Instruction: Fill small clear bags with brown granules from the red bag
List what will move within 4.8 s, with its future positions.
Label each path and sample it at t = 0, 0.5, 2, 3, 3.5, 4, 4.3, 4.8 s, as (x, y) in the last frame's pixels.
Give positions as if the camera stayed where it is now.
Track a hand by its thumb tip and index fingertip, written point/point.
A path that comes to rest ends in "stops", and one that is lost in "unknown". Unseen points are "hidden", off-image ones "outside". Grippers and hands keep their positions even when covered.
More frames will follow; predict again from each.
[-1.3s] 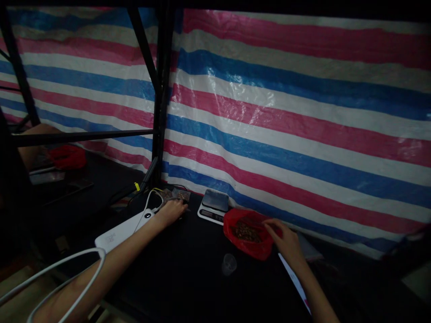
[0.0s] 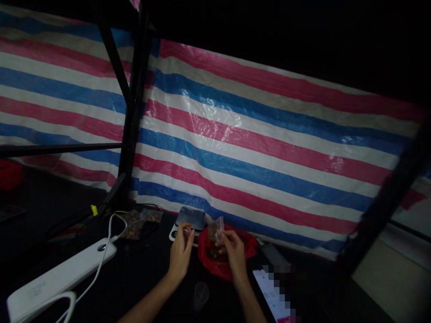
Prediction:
small clear zip bag: (216, 231) (204, 234) (200, 242) (208, 245) (226, 238) (238, 238) (231, 239) (226, 244)
left hand: (194, 233)/(194, 230) (206, 247)/(212, 240) (207, 251)/(213, 255) (207, 256)/(206, 262) (222, 235)/(224, 239) (213, 250)/(218, 236) (210, 236)/(212, 235) (211, 234)/(212, 235)
right hand: (221, 234)/(219, 236) (212, 252)/(206, 246) (214, 254)/(208, 245) (217, 249)/(215, 245) (239, 236)/(225, 231) (244, 236)/(246, 233) (238, 237)/(238, 231) (236, 238)/(233, 234)

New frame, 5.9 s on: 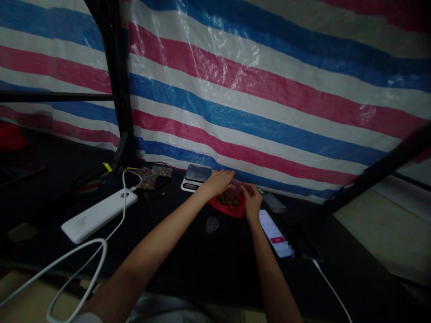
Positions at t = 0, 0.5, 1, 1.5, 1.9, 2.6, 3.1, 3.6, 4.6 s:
small clear zip bag: (232, 191) (235, 190) (233, 190) (237, 187) (238, 186) (239, 187) (238, 186) (240, 189) (219, 198)
left hand: (233, 184)/(234, 178) (230, 183)/(230, 179) (228, 185)/(227, 183) (232, 184)/(229, 182) (233, 187)/(233, 184) (232, 185)/(230, 184) (232, 184)/(230, 184) (231, 188)/(228, 188) (219, 208)/(219, 204)
right hand: (242, 187)/(242, 184) (247, 187)/(246, 186) (245, 188)/(245, 183) (241, 190)/(243, 185) (242, 189)/(245, 188) (244, 191)/(243, 188) (242, 192)/(242, 190) (249, 187)/(245, 185) (228, 193)/(226, 195)

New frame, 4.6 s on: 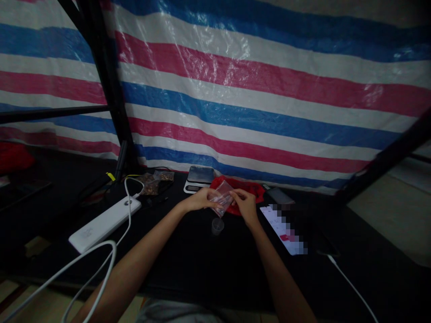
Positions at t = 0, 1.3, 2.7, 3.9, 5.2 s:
small clear zip bag: (222, 197) (223, 183) (226, 194) (224, 200) (226, 200)
left hand: (222, 208)/(223, 204) (224, 189)/(222, 187) (215, 195)/(217, 196) (216, 198)/(219, 198) (219, 200)/(222, 201)
right hand: (231, 192)/(229, 194) (229, 193)/(228, 194) (227, 199)/(227, 198) stops

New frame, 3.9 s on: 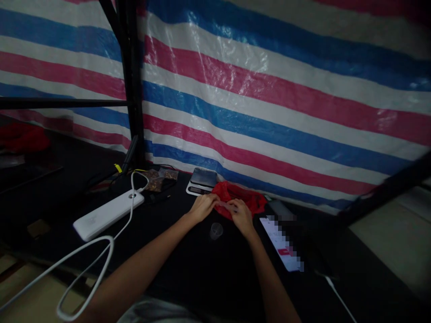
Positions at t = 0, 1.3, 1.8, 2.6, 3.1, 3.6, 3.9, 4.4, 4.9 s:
small clear zip bag: (226, 205) (227, 205) (230, 197) (286, 210) stops
small clear zip bag: (168, 173) (168, 173) (168, 173) (171, 175) (224, 155) (244, 168) (244, 172) stops
left hand: (218, 202)/(221, 203) (221, 205)/(224, 206) (225, 201)/(228, 206) (177, 179)/(173, 172) (229, 159)/(222, 150) (237, 166)/(234, 168) (244, 169)/(239, 174) (247, 174)/(244, 178) (240, 169)/(238, 172)
right hand: (231, 206)/(226, 206) (228, 204)/(226, 204) (234, 199)/(236, 197) (294, 202)/(300, 203) (241, 160)/(237, 157) (251, 166)/(248, 163) (253, 168)/(254, 164) (246, 171)/(243, 173) (247, 170)/(247, 170)

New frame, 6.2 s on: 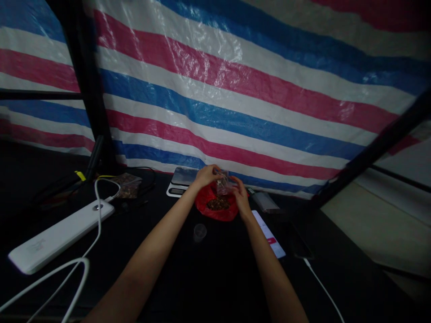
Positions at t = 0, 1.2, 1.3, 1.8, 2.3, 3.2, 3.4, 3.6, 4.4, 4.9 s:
left hand: (222, 176)/(220, 172) (222, 178)/(221, 178) (222, 181)/(221, 179) (222, 182)/(222, 182) (224, 180)/(222, 177) (222, 181)/(220, 180) (223, 181)/(221, 180) (221, 189)/(220, 185) (219, 188)/(220, 186) (224, 193)/(223, 187)
right hand: (232, 190)/(231, 177) (233, 185)/(228, 183) (234, 185)/(228, 183) (236, 186)/(232, 184) (237, 184)/(232, 185) (236, 184)/(232, 188) (233, 187)/(232, 187) (234, 187)/(233, 188) (232, 189)/(232, 187) (237, 185)/(234, 184)

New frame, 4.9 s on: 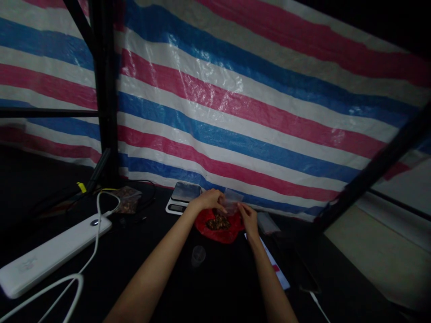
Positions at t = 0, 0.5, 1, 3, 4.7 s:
small clear zip bag: (232, 201) (231, 201) (233, 199) (235, 207) (270, 224)
left hand: (225, 213)/(224, 206) (222, 205)/(222, 205) (223, 207)/(222, 205) (228, 211)/(225, 207) (144, 186)/(137, 187)
right hand: (238, 205)/(235, 203) (236, 206)/(234, 205) (231, 210)/(231, 209) (230, 212)/(229, 209) (280, 222)/(284, 228)

